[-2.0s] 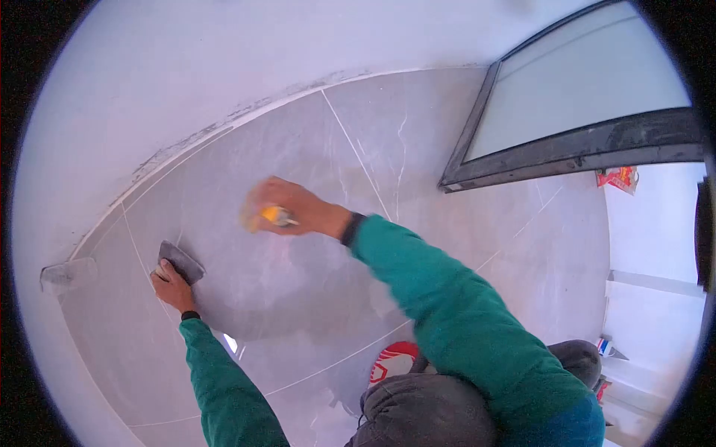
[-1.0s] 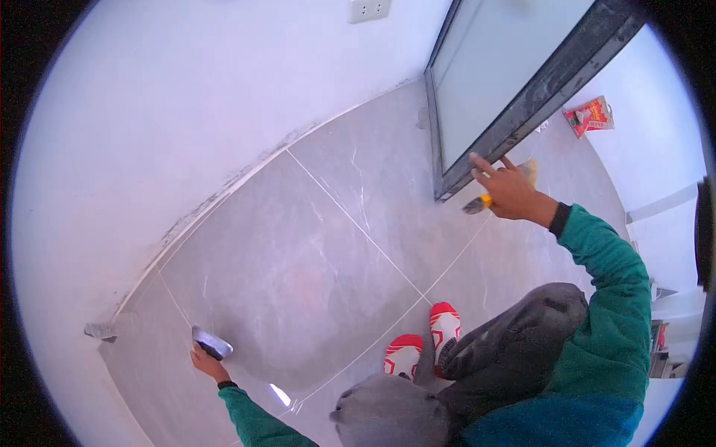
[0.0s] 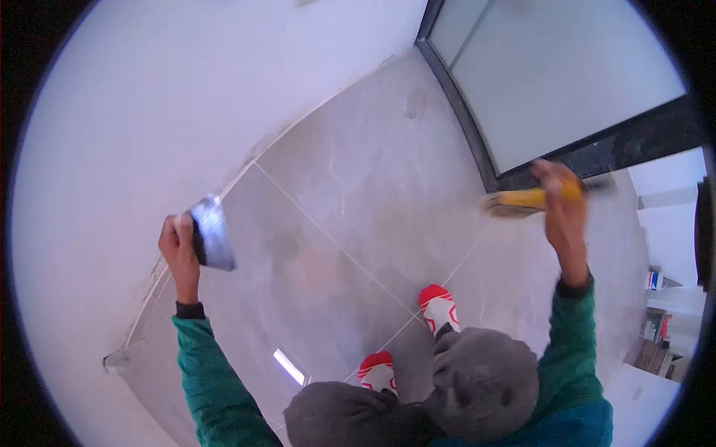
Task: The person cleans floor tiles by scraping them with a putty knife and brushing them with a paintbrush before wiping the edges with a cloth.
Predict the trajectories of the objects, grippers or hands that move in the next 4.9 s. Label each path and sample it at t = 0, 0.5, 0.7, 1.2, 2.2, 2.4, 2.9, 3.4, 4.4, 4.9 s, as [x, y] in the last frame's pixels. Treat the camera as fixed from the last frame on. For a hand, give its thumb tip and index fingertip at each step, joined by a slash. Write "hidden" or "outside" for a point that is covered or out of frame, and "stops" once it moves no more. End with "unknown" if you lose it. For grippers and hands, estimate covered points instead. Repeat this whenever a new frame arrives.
wide putty knife with wooden grip: [209, 235] [209, 344] [218, 368] [212, 393] [215, 392] [221, 418] [219, 437] [214, 363] [232, 257] [262, 235]
yellow-handled paintbrush: [539, 198] [419, 49] [389, 72] [391, 62] [273, 168] [329, 208] [340, 236] [285, 227] [256, 228] [300, 218]
left hand: [184, 215]/[187, 236] [193, 331]/[190, 347] [200, 354]/[198, 370] [191, 383]/[194, 400] [198, 381]/[195, 393] [202, 408]/[201, 420] [202, 423]/[201, 436] [208, 361]/[208, 368] [234, 264]/[231, 260] [261, 236]/[258, 233]
right hand: [546, 179]/[540, 169] [404, 53]/[420, 60] [377, 76]/[389, 75] [371, 74]/[375, 72] [268, 176]/[260, 166] [318, 211]/[308, 206] [340, 246]/[330, 241] [287, 237]/[278, 235] [252, 230]/[257, 223] [292, 216]/[297, 216]

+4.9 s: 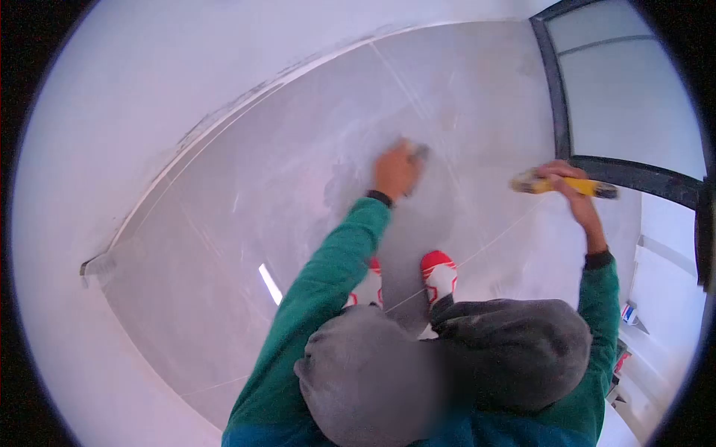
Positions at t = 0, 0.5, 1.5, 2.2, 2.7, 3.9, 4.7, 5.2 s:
wide putty knife with wooden grip: [416, 156] [296, 255] [293, 243] [307, 253] [303, 233] [376, 229] [530, 234] [440, 42]
yellow-handled paintbrush: [559, 186] [469, 41] [536, 196] [545, 231] [538, 265] [510, 298] [555, 195] [570, 196]
left hand: [419, 159]/[407, 152] [294, 246]/[276, 248] [288, 228]/[270, 239] [306, 236]/[286, 246] [307, 213]/[283, 217] [384, 215]/[362, 213] [538, 231]/[525, 225] [449, 37]/[431, 33]
right hand: [552, 179]/[544, 177] [462, 37]/[463, 37] [527, 196]/[523, 190] [532, 227]/[535, 225] [530, 266]/[530, 258] [500, 300]/[502, 289] [552, 196]/[553, 199] [567, 201]/[572, 195]

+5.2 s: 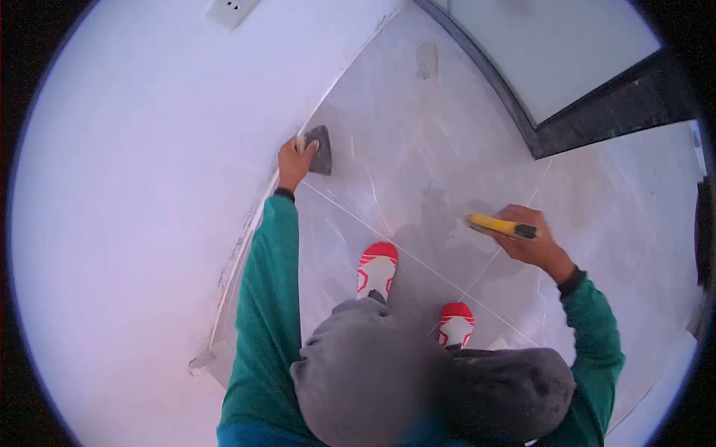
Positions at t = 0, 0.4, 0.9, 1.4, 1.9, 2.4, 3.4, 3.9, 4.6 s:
wide putty knife with wooden grip: [315, 150] [420, 137] [440, 169] [389, 76] [400, 39] [387, 77] [397, 121] [342, 124] [345, 126]
yellow-handled paintbrush: [498, 226] [547, 248] [506, 244] [505, 218] [515, 248] [513, 252] [454, 179] [481, 90] [400, 27]
left hand: [317, 142]/[306, 147] [420, 124]/[412, 117] [428, 171]/[424, 163] [391, 78]/[381, 73] [405, 37]/[401, 23] [388, 74]/[394, 62] [395, 112]/[388, 114] [338, 117]/[330, 123] [341, 118]/[332, 122]
right hand: [496, 233]/[499, 224] [542, 253]/[544, 246] [498, 254]/[500, 245] [493, 231]/[495, 219] [506, 257]/[509, 251] [508, 262]/[511, 253] [438, 183]/[445, 161] [472, 95]/[474, 77] [404, 30]/[394, 21]

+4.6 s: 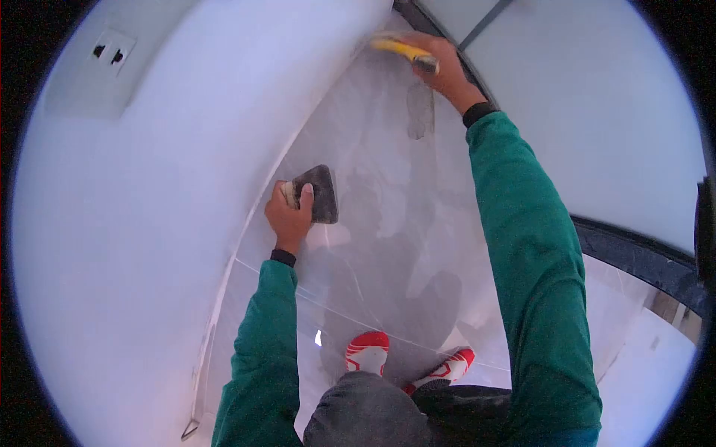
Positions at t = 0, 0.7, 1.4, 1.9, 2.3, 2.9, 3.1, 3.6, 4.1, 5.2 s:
wide putty knife with wooden grip: [313, 194] [314, 195] [312, 193] [312, 191] [312, 191] [329, 219] [433, 249] [439, 188] [364, 186] [594, 311]
yellow-handled paintbrush: [404, 50] [413, 51] [497, 162] [460, 201] [449, 226] [472, 251] [554, 263] [431, 302] [445, 157] [574, 329]
black-framed frosted glass door: [599, 129] [599, 129] [599, 129] [599, 129] [599, 129] [599, 129] [599, 129] [599, 129] [599, 129] [587, 60]
left hand: [309, 185]/[293, 189] [309, 185]/[294, 189] [307, 184]/[293, 185] [309, 181]/[295, 183] [308, 181]/[293, 182] [339, 217]/[322, 204] [441, 250]/[429, 230] [445, 181]/[433, 167] [365, 176]/[346, 170] [638, 308]/[657, 292]
right hand: [407, 56]/[397, 39] [427, 66]/[419, 47] [492, 171]/[492, 156] [464, 203]/[456, 184] [455, 225]/[447, 211] [469, 254]/[466, 240] [548, 265]/[546, 253] [432, 305]/[438, 286] [432, 150]/[444, 138] [565, 339]/[571, 330]

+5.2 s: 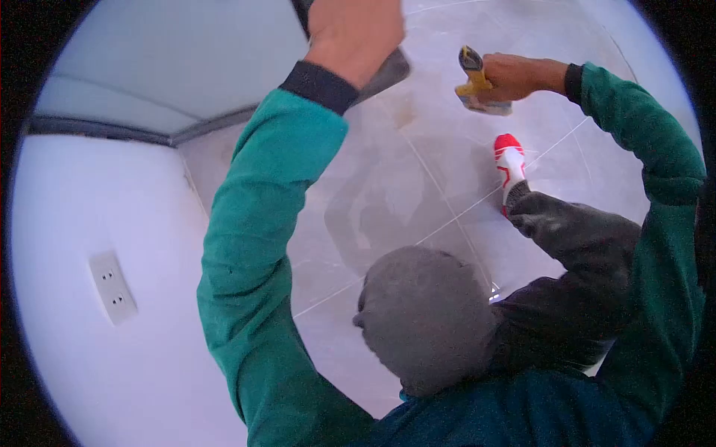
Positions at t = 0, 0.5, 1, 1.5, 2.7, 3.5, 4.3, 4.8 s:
wide putty knife with wooden grip: [384, 72] [404, 52] [405, 152] [360, 234] [394, 261] [447, 96] [456, 105] [363, 38]
yellow-handled paintbrush: [475, 83] [459, 157] [402, 72] [348, 74] [359, 44] [422, 41] [409, 5] [606, 160]
black-framed frosted glass door: [179, 67] [191, 7] [160, 109] [160, 151] [185, 178] [219, 58] stops
left hand: [395, 4]/outside outside [365, 144]/[358, 103] [330, 234]/[332, 208] [342, 243]/[322, 204] [450, 87]/[411, 81] [465, 118]/[462, 107] [372, 47]/[369, 41]
right hand: [480, 99]/[479, 87] [473, 163]/[471, 153] [410, 79]/[419, 76] [358, 79]/[355, 74] [375, 48]/[372, 42] [430, 43]/[428, 38] [411, 10]/[411, 5] [599, 154]/[600, 150]

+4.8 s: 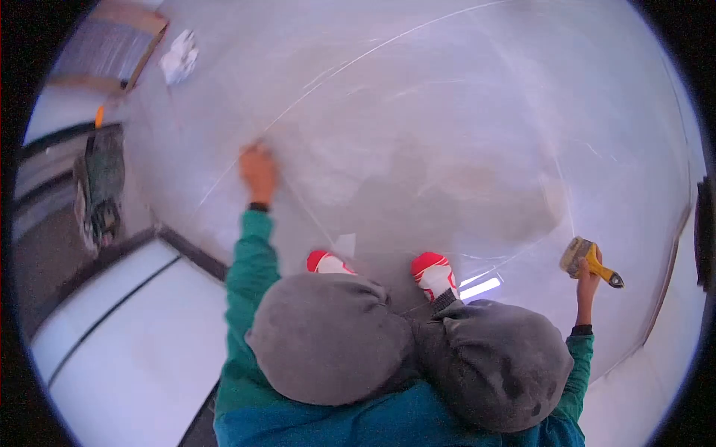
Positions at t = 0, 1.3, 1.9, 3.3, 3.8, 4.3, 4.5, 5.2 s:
wide putty knife with wooden grip: [261, 146] [280, 120] [418, 222] [187, 109] [223, 169] [225, 170] [234, 178] [234, 210]
yellow-handled paintbrush: [590, 263] [433, 216] [544, 146] [345, 110] [499, 66] [344, 71] [227, 83] outside
left hand: [273, 156]/[269, 144] [280, 121]/[270, 126] [403, 240]/[418, 223] [184, 107]/[190, 111] [206, 169]/[205, 175] [211, 167]/[220, 171] [218, 182]/[220, 187] [216, 216]/[230, 223]
right hand: [581, 256]/[589, 241] [420, 230]/[437, 203] [528, 158]/[534, 159] [341, 123]/[346, 122] [485, 70]/[485, 68] [341, 79]/[345, 64] [239, 89]/[242, 78] outside

